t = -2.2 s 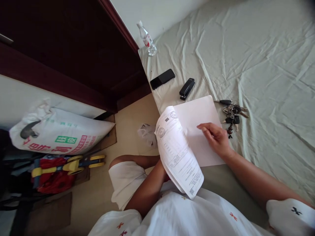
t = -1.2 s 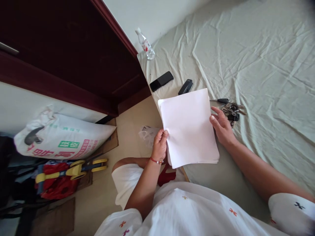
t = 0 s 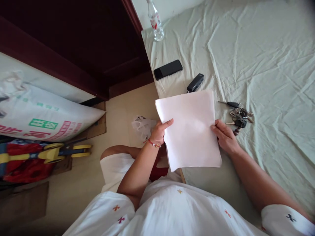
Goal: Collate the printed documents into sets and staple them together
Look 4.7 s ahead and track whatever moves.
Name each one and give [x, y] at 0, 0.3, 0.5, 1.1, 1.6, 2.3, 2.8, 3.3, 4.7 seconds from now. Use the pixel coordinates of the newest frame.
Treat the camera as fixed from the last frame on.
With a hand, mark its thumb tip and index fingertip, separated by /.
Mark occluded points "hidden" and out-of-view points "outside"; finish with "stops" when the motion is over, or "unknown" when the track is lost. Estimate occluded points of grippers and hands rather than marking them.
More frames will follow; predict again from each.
stack of white printed documents: [190, 130] [199, 138] [199, 138] [200, 146] [202, 148] [201, 148] [201, 152] stops
left hand: [174, 120]/[174, 117] [185, 128]/[185, 123] [184, 125]/[185, 123] [184, 116]/[184, 112] [184, 120]/[186, 115] [183, 124]/[182, 112] [183, 127]/[184, 120] [183, 129]/[185, 121] [179, 121]/[182, 116]
right hand: [211, 126]/[211, 128] [216, 123]/[213, 123] [217, 121]/[214, 128] [218, 119]/[213, 118] [221, 117]/[216, 118] [219, 120]/[224, 107] [217, 118]/[215, 113] [216, 118]/[216, 115] [213, 117]/[211, 110]

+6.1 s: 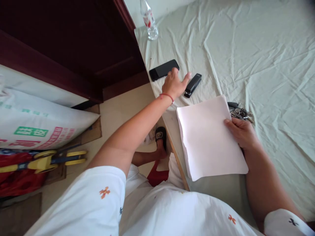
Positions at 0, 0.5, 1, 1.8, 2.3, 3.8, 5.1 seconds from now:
stack of white printed documents: [210, 138] [212, 140] [211, 144] [214, 142] [218, 140] [218, 141] [207, 130]
black stapler: [193, 85] [189, 95] stops
left hand: [190, 76]/[181, 74] [194, 88]/[190, 86] [193, 90]/[189, 90] [181, 114]/[179, 116] [185, 110]/[184, 111] [188, 118]/[178, 107] [180, 132]/[180, 136]
right hand: [224, 120]/[222, 127] [225, 122]/[221, 124] [223, 123]/[222, 129] [224, 123]/[223, 125] [230, 122]/[230, 125] [235, 125]/[231, 128] [232, 121]/[231, 123]

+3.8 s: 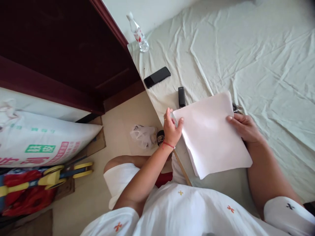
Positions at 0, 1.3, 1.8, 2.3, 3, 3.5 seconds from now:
stack of white printed documents: [212, 135] [201, 126] [198, 142] [201, 142] [210, 137] [210, 140]
bunch of keys: [236, 109] [236, 109] [242, 103] stops
left hand: [182, 117]/[172, 109] [177, 131]/[178, 135] [177, 141]/[178, 145] [178, 142]/[180, 147] [186, 147]/[189, 141] [189, 150]/[188, 142]
right hand: [225, 118]/[223, 122] [221, 115]/[223, 116] [222, 113]/[226, 103] [221, 125]/[221, 129] [227, 128]/[229, 130] [230, 136]/[232, 137]

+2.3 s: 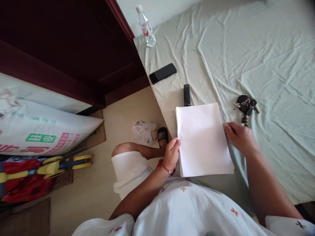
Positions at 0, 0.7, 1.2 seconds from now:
stack of white printed documents: [203, 140] [213, 136] [213, 139]
left hand: [181, 139]/[182, 144] [188, 145]/[191, 140] [192, 148]/[190, 140]
right hand: [225, 125]/[223, 129] [230, 129]/[231, 130] [233, 137]/[234, 137]

